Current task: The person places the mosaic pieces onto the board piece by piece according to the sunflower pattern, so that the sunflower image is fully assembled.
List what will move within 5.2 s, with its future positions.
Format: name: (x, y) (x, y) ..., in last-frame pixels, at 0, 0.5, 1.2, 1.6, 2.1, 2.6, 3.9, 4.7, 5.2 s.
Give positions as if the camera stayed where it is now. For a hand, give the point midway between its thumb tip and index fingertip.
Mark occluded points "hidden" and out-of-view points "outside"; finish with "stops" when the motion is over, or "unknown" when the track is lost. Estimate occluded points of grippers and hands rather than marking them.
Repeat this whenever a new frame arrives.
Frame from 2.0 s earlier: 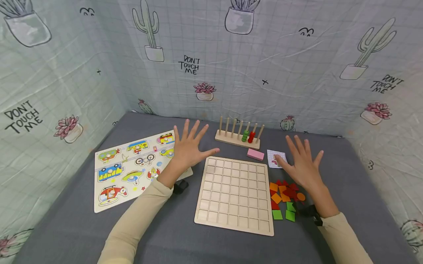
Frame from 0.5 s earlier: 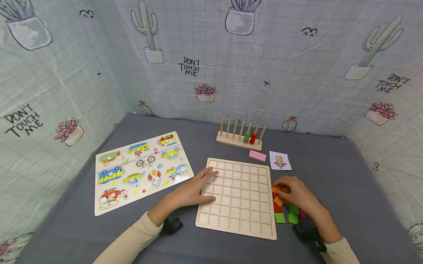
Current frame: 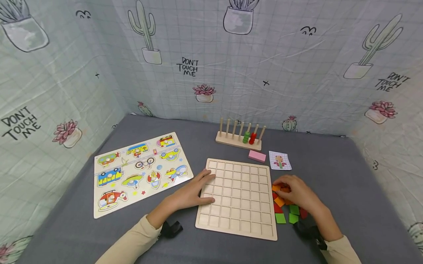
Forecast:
orange square tile: (276, 188) (276, 188) (266, 183) (255, 179) (244, 177) (239, 175) stops
right hand: (273, 190) (273, 189) (263, 184) (253, 180) (241, 178) (237, 178) (252, 181) (275, 187) (277, 187)

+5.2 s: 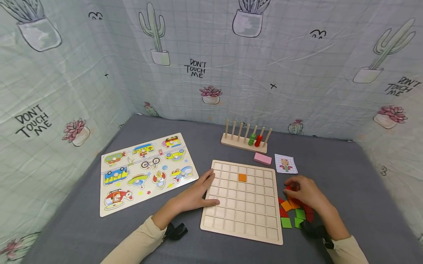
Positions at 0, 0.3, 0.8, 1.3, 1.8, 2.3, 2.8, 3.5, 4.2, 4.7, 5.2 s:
red triangle tile: (290, 187) (288, 186) (280, 183) (263, 180) (254, 179) (252, 179) stops
right hand: (283, 190) (282, 188) (273, 185) (257, 182) (248, 181) (249, 181) (248, 181) (258, 181) (278, 184) (291, 189) (290, 188)

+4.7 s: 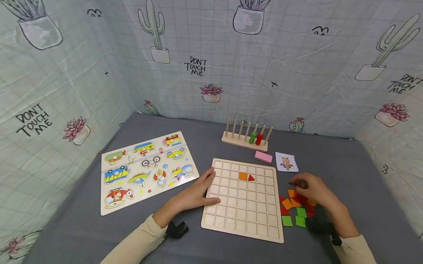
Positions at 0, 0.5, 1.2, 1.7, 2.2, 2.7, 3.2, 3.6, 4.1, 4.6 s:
red triangle tile: (297, 188) (296, 186) (294, 183) (285, 177) (263, 176) (245, 177) (238, 175) (235, 173) stops
right hand: (292, 188) (291, 187) (290, 186) (280, 182) (258, 178) (242, 180) (232, 178) stops

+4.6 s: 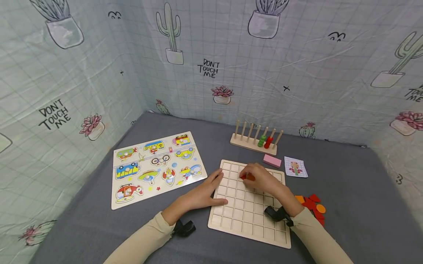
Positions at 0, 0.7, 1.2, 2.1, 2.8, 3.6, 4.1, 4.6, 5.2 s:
orange round tile: (321, 209) (321, 209) hidden hidden (321, 208) (321, 206) (318, 205) (300, 200) (274, 197)
right hand: (240, 180) (256, 184) (278, 189) (310, 203) (320, 210) (318, 209) (316, 207) (297, 202) (270, 200)

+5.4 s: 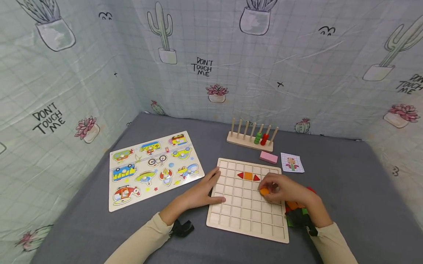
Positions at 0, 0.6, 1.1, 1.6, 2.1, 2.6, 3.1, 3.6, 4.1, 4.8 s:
orange round tile: (264, 191) (249, 186) stops
right hand: (260, 194) (247, 188) (246, 187) (245, 186) (240, 178) (240, 178) (261, 180) (281, 189) (292, 194) (288, 192)

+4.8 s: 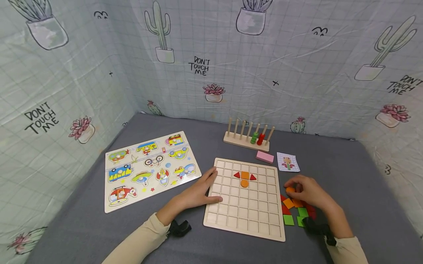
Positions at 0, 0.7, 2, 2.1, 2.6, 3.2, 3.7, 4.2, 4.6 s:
orange square tile: (290, 191) (271, 187) (253, 185) stops
right hand: (285, 191) (266, 189) (251, 188) (251, 188) (262, 187) (278, 197) (285, 206) (287, 202) (285, 201)

